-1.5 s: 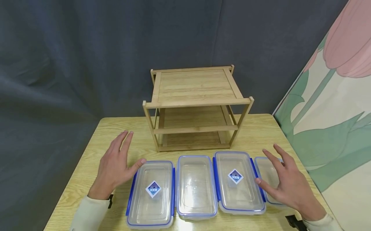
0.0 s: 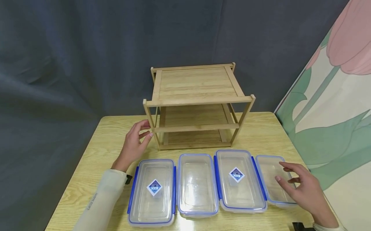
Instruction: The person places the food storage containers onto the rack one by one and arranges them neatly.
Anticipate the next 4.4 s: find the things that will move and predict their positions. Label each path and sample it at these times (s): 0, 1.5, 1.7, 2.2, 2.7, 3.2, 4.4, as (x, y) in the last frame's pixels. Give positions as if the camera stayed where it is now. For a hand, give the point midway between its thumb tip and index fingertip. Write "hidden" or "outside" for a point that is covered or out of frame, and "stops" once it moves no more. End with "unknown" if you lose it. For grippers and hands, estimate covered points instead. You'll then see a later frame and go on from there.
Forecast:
clear food container with light blue rim: (277, 181) (276, 182) (278, 182) (282, 181) (283, 176) (282, 170) (280, 153)
left hand: (155, 127) (157, 120) (157, 120) (158, 120) (158, 120) (158, 120) (157, 116)
right hand: (282, 170) (280, 169) (281, 170) (287, 169) (289, 163) (288, 158) (288, 140)

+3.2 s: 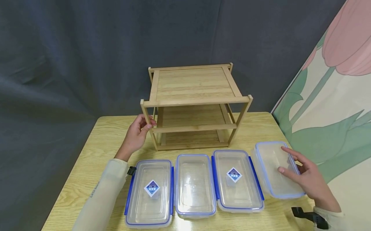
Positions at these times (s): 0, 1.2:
clear food container with light blue rim: (279, 170) (277, 153)
right hand: (285, 158) (285, 140)

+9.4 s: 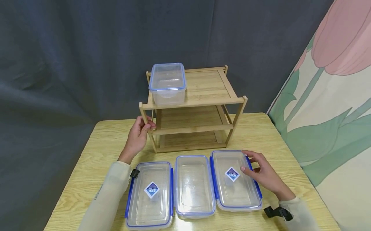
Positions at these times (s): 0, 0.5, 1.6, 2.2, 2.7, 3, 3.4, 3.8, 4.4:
large clear food container with dark blue clips and label: (235, 181) (236, 181) (236, 180) (239, 177) (240, 175) (241, 173) (241, 168) (245, 160) (246, 145)
right hand: (246, 159) (243, 165) (242, 166) (244, 163) (246, 160) (247, 156) (249, 151) (253, 141) (256, 125)

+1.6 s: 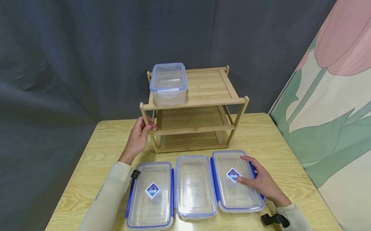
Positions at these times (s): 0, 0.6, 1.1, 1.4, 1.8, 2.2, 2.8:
large clear food container with dark blue clips and label: (238, 182) (240, 179) (241, 176) (242, 174) (243, 169) (246, 161) (247, 146)
right hand: (244, 167) (245, 164) (248, 161) (249, 157) (250, 152) (254, 141) (258, 125)

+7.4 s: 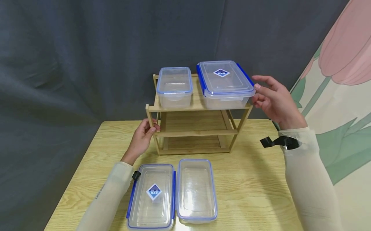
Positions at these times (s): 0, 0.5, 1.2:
right hand: (258, 82) (259, 95) (248, 119)

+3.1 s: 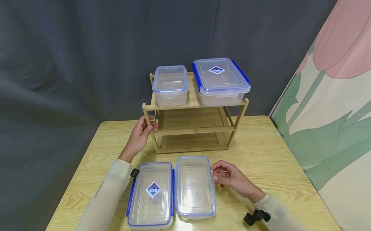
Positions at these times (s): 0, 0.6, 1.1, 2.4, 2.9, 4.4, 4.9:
clear food container with light blue rim: (196, 188) (196, 188) (196, 187) (196, 187) (197, 185) (194, 175) (192, 166)
right hand: (217, 174) (216, 186) (216, 191) (216, 199) (218, 198) (219, 185) (217, 178)

